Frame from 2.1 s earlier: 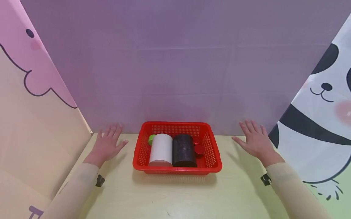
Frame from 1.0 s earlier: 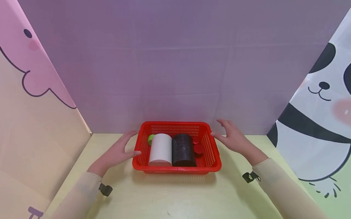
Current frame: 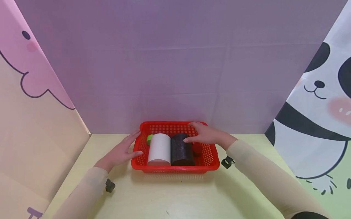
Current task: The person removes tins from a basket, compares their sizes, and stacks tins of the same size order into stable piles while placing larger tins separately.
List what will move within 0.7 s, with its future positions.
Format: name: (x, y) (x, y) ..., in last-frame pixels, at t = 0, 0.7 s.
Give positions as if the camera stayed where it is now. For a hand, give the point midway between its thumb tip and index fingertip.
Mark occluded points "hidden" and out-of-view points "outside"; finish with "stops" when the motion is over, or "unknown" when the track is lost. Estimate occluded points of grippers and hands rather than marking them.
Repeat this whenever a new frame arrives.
right hand: (193, 132) (184, 138)

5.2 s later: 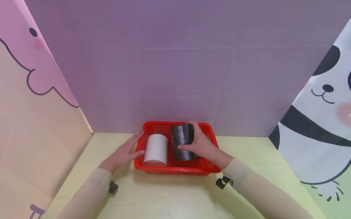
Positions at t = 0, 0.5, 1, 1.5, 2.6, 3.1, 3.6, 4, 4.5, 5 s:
large black tin: (184, 142) (198, 130) (216, 121) (226, 120) (231, 125) (229, 130) (227, 133) (225, 134) stops
right hand: (189, 135) (204, 124) (223, 116) (234, 115) (238, 123) (235, 128) (232, 131) stops

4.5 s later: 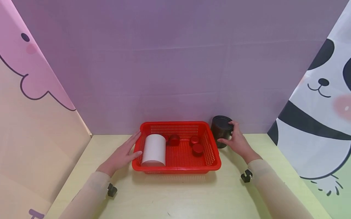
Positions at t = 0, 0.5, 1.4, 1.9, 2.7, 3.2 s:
right hand: (229, 131) (229, 130) (228, 129) (230, 125) (210, 121) (196, 120)

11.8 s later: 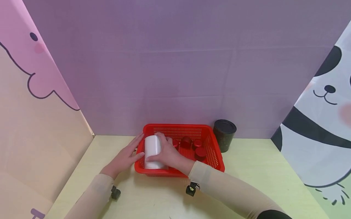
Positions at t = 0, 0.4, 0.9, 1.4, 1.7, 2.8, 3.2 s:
large white tin: (156, 152) (156, 152) (156, 152) (156, 151) (157, 150) (180, 134) (192, 131)
right hand: (159, 145) (159, 145) (161, 145) (162, 144) (163, 142) (187, 128) (200, 126)

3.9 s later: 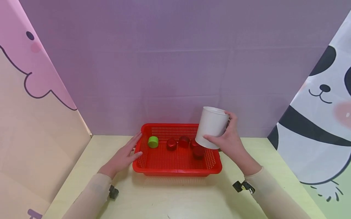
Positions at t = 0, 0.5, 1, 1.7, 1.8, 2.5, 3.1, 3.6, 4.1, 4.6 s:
large white tin: (212, 128) (228, 125) (241, 126) (251, 127) (251, 128) (244, 134) (241, 136) stops
right hand: (220, 123) (237, 121) (249, 122) (257, 125) (257, 126) (249, 132) (246, 134) stops

